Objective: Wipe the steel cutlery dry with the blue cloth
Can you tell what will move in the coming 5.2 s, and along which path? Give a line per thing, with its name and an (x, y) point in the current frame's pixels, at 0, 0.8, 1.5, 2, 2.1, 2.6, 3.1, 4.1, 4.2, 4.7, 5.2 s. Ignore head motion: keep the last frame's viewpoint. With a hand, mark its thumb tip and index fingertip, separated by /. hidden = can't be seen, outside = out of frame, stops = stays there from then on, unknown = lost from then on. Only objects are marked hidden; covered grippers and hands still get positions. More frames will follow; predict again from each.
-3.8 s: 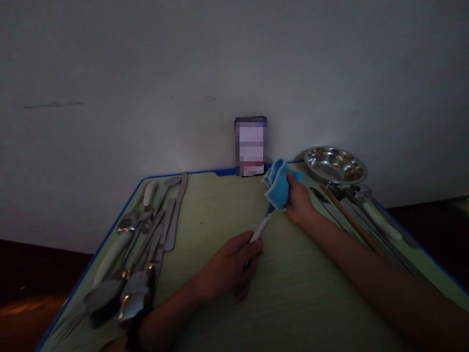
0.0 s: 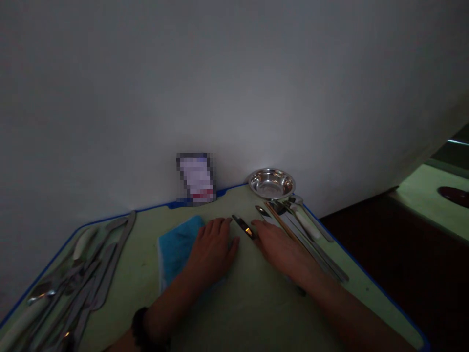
blue cloth: (178, 250) (178, 250) (178, 250) (178, 250) (178, 250) (178, 250) (178, 250) (178, 250) (178, 250) (150, 259) (181, 235)
steel table knife: (265, 250) (266, 240) stops
steel table knife: (116, 256) (116, 256) (116, 256) (116, 256) (116, 256) (116, 256) (116, 256) (139, 248) (141, 247) (137, 243) (138, 238)
left hand: (235, 238)/(232, 220) (285, 255)/(261, 217) (288, 252)/(268, 218) (251, 250)/(246, 230) (203, 254)/(203, 235) (93, 267)/(95, 244) (117, 256)/(116, 254) unknown
right hand: (256, 238)/(250, 233) (280, 227)/(277, 215) (282, 224)/(278, 215) (267, 223)/(261, 217) (244, 240)/(238, 226) (181, 262)/(183, 238) (182, 260)/(184, 239) (188, 250)/(192, 234) (188, 250)/(191, 235) (161, 302)/(168, 255) (200, 223)/(201, 224)

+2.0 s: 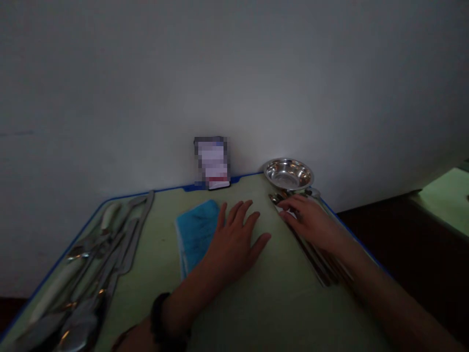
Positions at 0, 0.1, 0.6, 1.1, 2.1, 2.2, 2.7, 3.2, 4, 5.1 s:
blue cloth: (196, 233) (196, 233) (196, 233) (196, 233) (196, 233) (196, 233) (173, 235) (200, 215) (198, 231) hidden
steel table knife: (139, 230) (139, 230) (139, 230) (139, 230) (160, 225) (161, 224) (157, 220) (160, 215) (194, 231) (197, 231)
left hand: (267, 236)/(262, 217) (220, 235)/(220, 218) (120, 237)/(120, 218) (140, 230)/(138, 228) unknown
right hand: (284, 212)/(277, 206) (260, 226)/(254, 213) (198, 241)/(199, 220) (199, 240)/(200, 221) (204, 231)/(207, 217) (204, 231)/(207, 217) (181, 274)/(186, 234) (217, 206)/(217, 208) (213, 214)/(207, 218) unknown

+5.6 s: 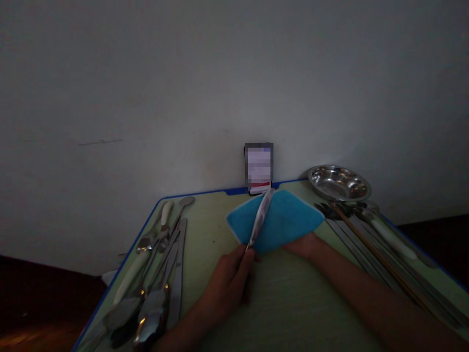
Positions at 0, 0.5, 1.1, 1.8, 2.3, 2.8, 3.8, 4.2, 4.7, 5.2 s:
blue cloth: hidden (273, 236) (272, 211) (261, 228) (266, 207) (261, 217) (265, 229) (273, 213) (271, 216) (268, 217)
steel table knife: (255, 233) (254, 238) (261, 242) (254, 235) (256, 233) (254, 243) (257, 245) (264, 242) stops
left hand: (254, 251)/(259, 265) (256, 252)/(259, 268) (260, 258)/(265, 267) (255, 253)/(259, 262) (253, 253)/(259, 260) (255, 257)/(257, 272) (260, 260)/(258, 279) (259, 260)/(255, 283) (268, 274)/(258, 287) (268, 273)/(258, 285)

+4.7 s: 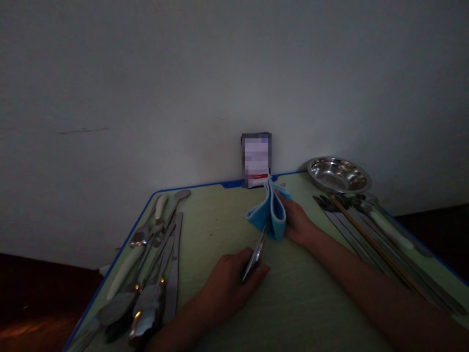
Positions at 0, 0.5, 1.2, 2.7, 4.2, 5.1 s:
blue cloth: (269, 209) (266, 210) (274, 207) (273, 208) (269, 208) (263, 216)
left hand: (266, 267)/(256, 280) (265, 266)/(256, 278) (270, 299)/(274, 273) (262, 282)/(271, 293) (263, 274)/(265, 292) (253, 253)/(256, 268)
right hand: (274, 192)/(271, 197) (273, 191)/(266, 195) (278, 190)/(275, 194) (278, 190)/(276, 195) (275, 192)/(272, 195) (266, 202)/(261, 203)

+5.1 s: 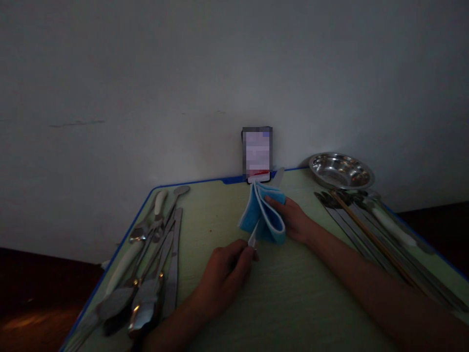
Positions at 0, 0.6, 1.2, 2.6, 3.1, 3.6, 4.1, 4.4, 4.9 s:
blue cloth: (263, 212) (262, 223) (262, 226) (260, 222) (280, 200) (294, 203) (296, 207) (296, 203) (299, 203)
steel table knife: (256, 231) (251, 231) (251, 233) (256, 236) (272, 233) (279, 238) (278, 245) (273, 236) (274, 239)
left hand: (253, 249)/(256, 264) (251, 245)/(252, 260) (253, 246)/(250, 266) (253, 259)/(249, 273) (253, 284)/(245, 293) (263, 289)/(262, 292) (274, 287)/(282, 265) (267, 273)/(276, 248) (270, 275)/(276, 245)
right hand: (266, 198)/(261, 198) (261, 213)/(256, 208) (260, 216)/(254, 211) (263, 202)/(259, 204) (284, 185)/(283, 188) (288, 186)/(288, 190) (284, 187)/(282, 194) (287, 185)/(286, 190) (286, 183)/(287, 192)

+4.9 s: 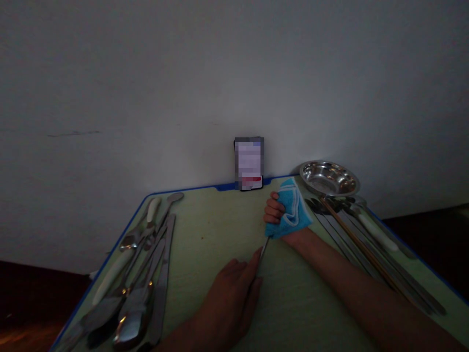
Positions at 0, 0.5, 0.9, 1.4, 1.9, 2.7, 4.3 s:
blue cloth: (289, 210) (290, 209) (291, 209) (281, 210) (276, 206) (278, 202) (274, 210)
steel table knife: (265, 246) (266, 246) (266, 246) (262, 246) (255, 237) (230, 235) (213, 235)
left hand: (259, 282)/(266, 252) (260, 282)/(269, 251) (260, 285)/(268, 252) (261, 288)/(262, 251) (246, 258)/(255, 258) (180, 268)/(189, 266) (202, 262)/(199, 271)
right hand: (277, 190)/(278, 199) (278, 192)/(278, 199) (278, 190)/(280, 198) (276, 192)/(274, 199) (283, 190)/(280, 197) (286, 190)/(279, 188) (280, 191)/(274, 192)

